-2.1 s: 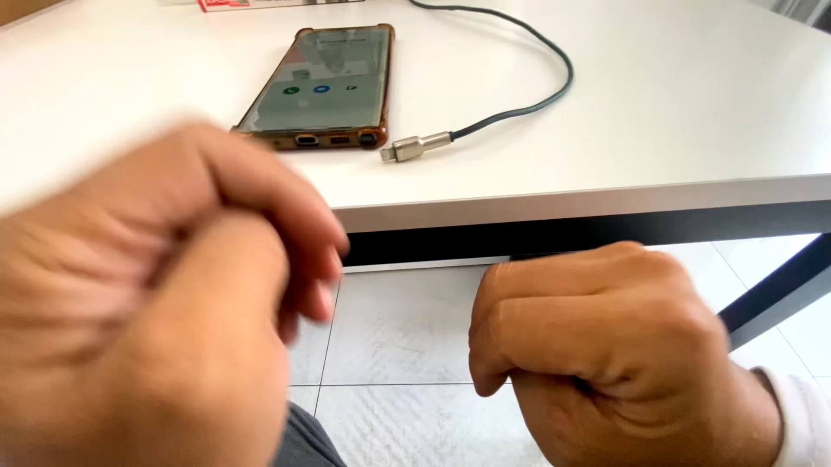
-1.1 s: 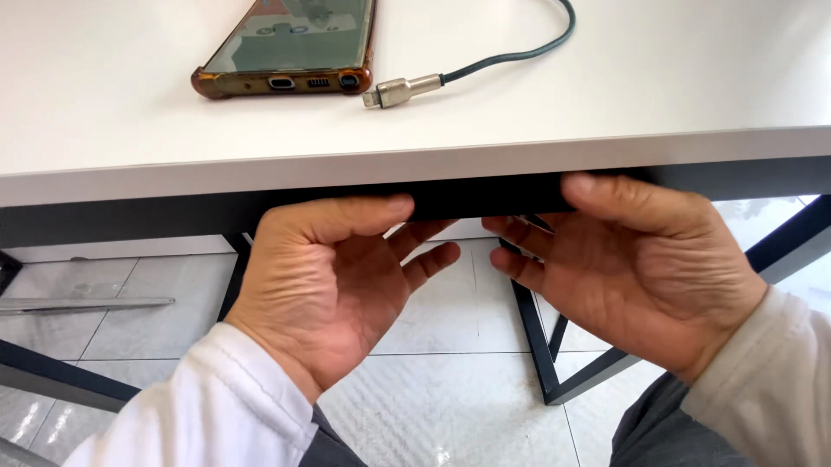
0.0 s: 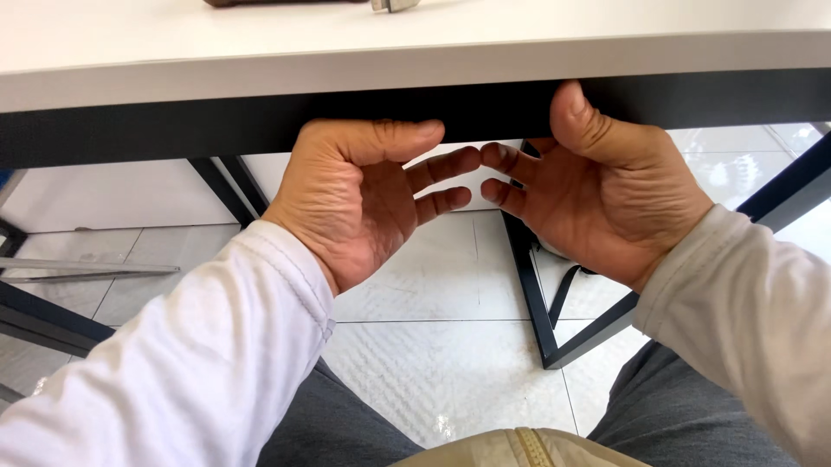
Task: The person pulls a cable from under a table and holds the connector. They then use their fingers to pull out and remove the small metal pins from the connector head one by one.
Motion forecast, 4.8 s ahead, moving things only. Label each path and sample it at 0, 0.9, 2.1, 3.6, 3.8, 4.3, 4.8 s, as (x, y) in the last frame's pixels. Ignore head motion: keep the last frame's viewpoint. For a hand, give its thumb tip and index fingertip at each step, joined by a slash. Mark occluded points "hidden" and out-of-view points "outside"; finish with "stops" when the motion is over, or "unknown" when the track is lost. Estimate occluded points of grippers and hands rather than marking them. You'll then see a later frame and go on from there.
dark green charging cable with metal connector: (395, 4) (395, 4) outside (495, 107) (536, 154) (526, 160) (532, 114)
left hand: (426, 124)/(442, 119) outside outside (495, 228)/(473, 260) (535, 272)/(530, 303) (533, 256)/(556, 310) (515, 218)/(529, 249)
right hand: (574, 92)/(517, 85) outside/(528, 5) outside/(491, 6) (637, 160)/(604, 154) (568, 138)/(525, 178) (517, 206)/(501, 250) (500, 194)/(502, 218)

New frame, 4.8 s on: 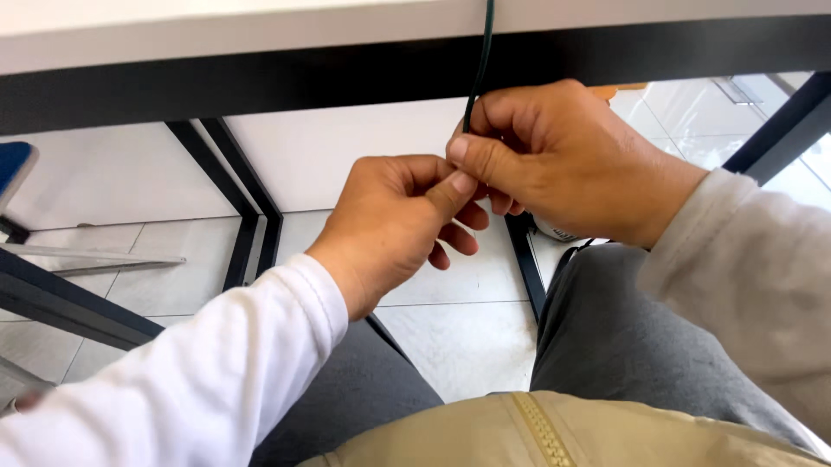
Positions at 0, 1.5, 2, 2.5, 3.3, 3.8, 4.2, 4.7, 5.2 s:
dark green charging cable with metal connector: (478, 80) (479, 189) (482, 200) (471, 197) (471, 204) (491, 186) (475, 204) (486, 204) (481, 197)
small thin metal pins: hidden (492, 214) (501, 217) hidden hidden (496, 235) (495, 234) (493, 233) hidden
left hand: (471, 179)/(486, 209) (444, 225)/(447, 298) (447, 250)/(472, 249) (454, 229)/(458, 259) (434, 228)/(449, 264) (432, 219)/(448, 239) (462, 235)/(460, 240) (474, 243)/(471, 245) (459, 229)/(441, 193)
right hand: (455, 153)/(461, 180) (491, 143)/(474, 166) (519, 125)/(507, 149) (473, 157)/(486, 196) (477, 163)/(486, 203) (511, 139)/(521, 187) (494, 154)/(506, 197) (504, 146)/(510, 193) (504, 143)/(511, 191)

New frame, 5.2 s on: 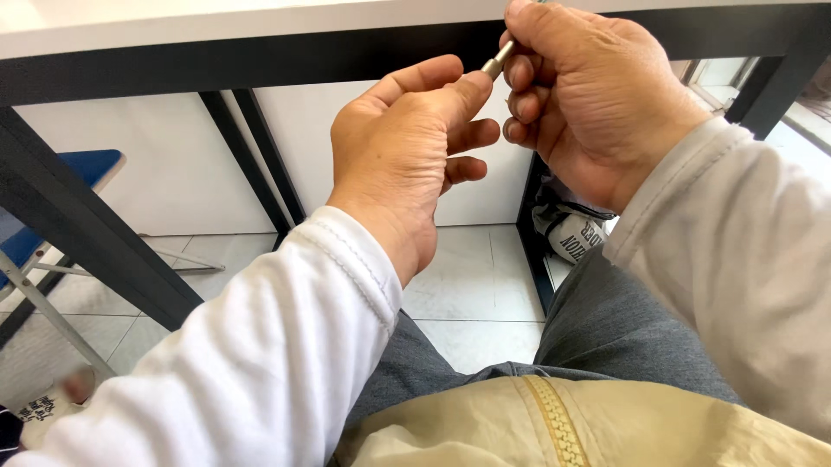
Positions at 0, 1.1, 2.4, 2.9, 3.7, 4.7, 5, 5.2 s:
dark green charging cable with metal connector: (500, 58) (509, 60) (534, 24) (534, 44) hidden (499, 49) stops
left hand: (480, 75)/(464, 67) (478, 78)/(479, 61) (509, 109)/(525, 116) (517, 60)/(529, 80) (546, 27)/(554, 55) (498, 78)/(522, 95) (500, 84)/(519, 106) (508, 76)/(531, 99)
right hand: (520, 5)/(526, 51) (532, 4)/(535, 44) (534, 41)/(508, 58) (533, 45)/(504, 57) (518, 73)/(495, 73) (497, 143)/(473, 97) (518, 121)/(492, 92) (536, 61)/(506, 77)

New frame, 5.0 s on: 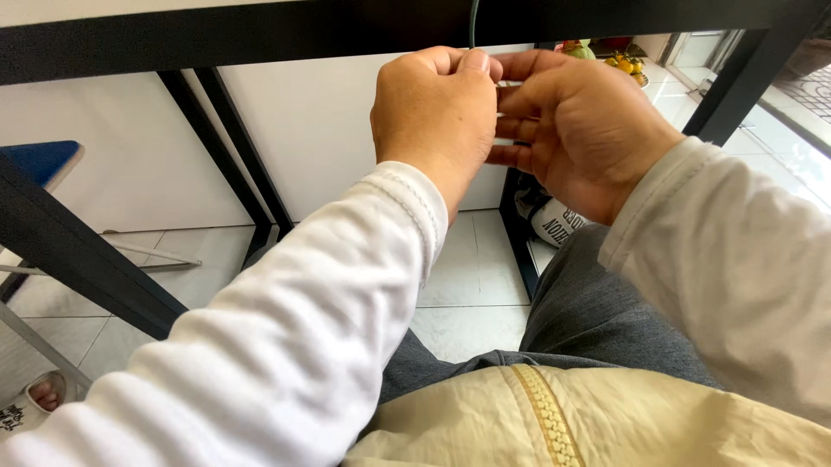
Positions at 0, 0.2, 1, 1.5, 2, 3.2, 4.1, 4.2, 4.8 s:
dark green charging cable with metal connector: (474, 25) (478, 24) (490, 27) (498, 41) (512, 15) (529, 39) hidden hidden hidden
left hand: (477, 61)/(497, 84) (485, 52)/(510, 76) (502, 62)/(514, 110) (503, 70)/(519, 98) (515, 50)/(517, 104) (545, 51)/(537, 110) (550, 38)/(535, 107) (550, 32)/(530, 107) (570, 1)/(543, 98)
right hand: (497, 98)/(470, 69) (514, 35)/(484, 52) (502, 31)/(479, 55) (510, 14)/(490, 62) (510, 12)/(489, 41) (523, 17)/(519, 43) (537, 19)/(516, 25) (537, 9)/(510, 19) (544, 8)/(516, 20)

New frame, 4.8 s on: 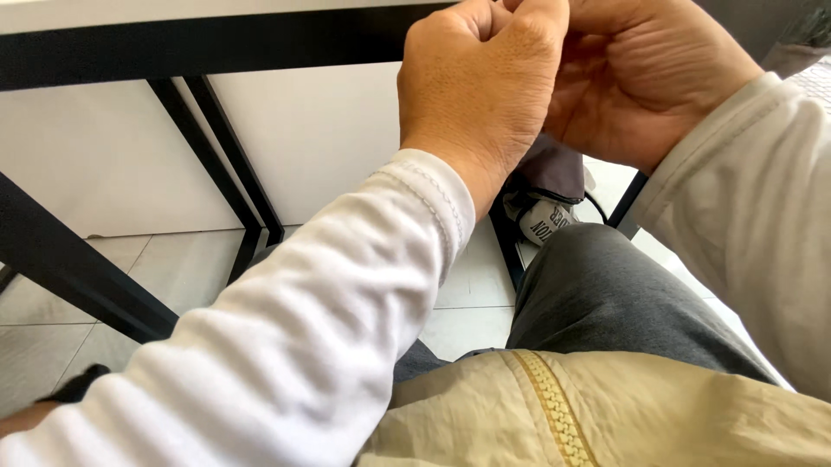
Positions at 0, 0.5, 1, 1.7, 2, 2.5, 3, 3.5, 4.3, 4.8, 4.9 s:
left hand: outside/(535, 83) outside/(538, 55) outside/(532, 35) outside/(513, 47) outside/(500, 46) outside/(519, 43) outside/(517, 43) outside/(516, 37) outside/(524, 26) stops
right hand: outside/(509, 6) outside outside (536, 73)/(523, 80) (549, 88)/(535, 93) outside outside outside outside outside outside

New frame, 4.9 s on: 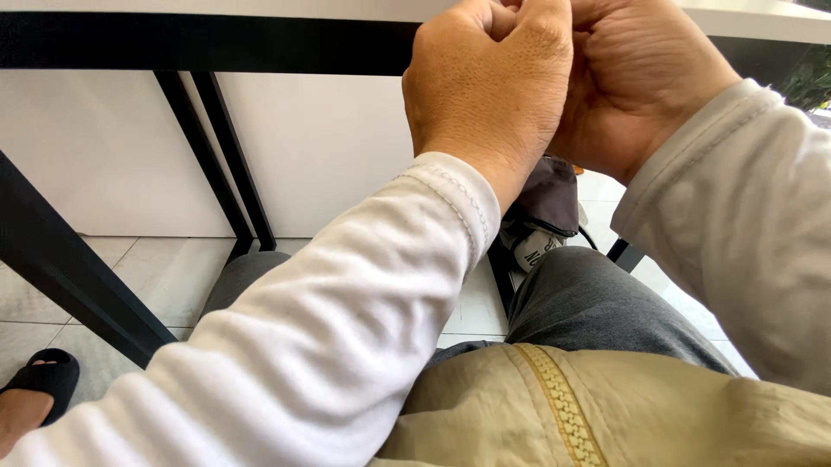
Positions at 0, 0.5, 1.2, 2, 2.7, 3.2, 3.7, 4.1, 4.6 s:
dark green charging cable with metal connector: hidden outside outside (522, 3) hidden hidden hidden (519, 14) hidden
left hand: outside/(548, 57) (559, 13)/(557, 70) (528, 3)/(551, 78) outside/(560, 58) outside/(556, 70) outside/(545, 79) outside/(556, 67) (528, 42)/(557, 80) (531, 11)/(557, 97)
right hand: outside/(500, 10) (519, 4)/(521, 7) outside/(525, 6) outside/(525, 9) outside/(527, 13) outside/(521, 23) outside/(526, 21) outside/(507, 15) outside/(510, 17)

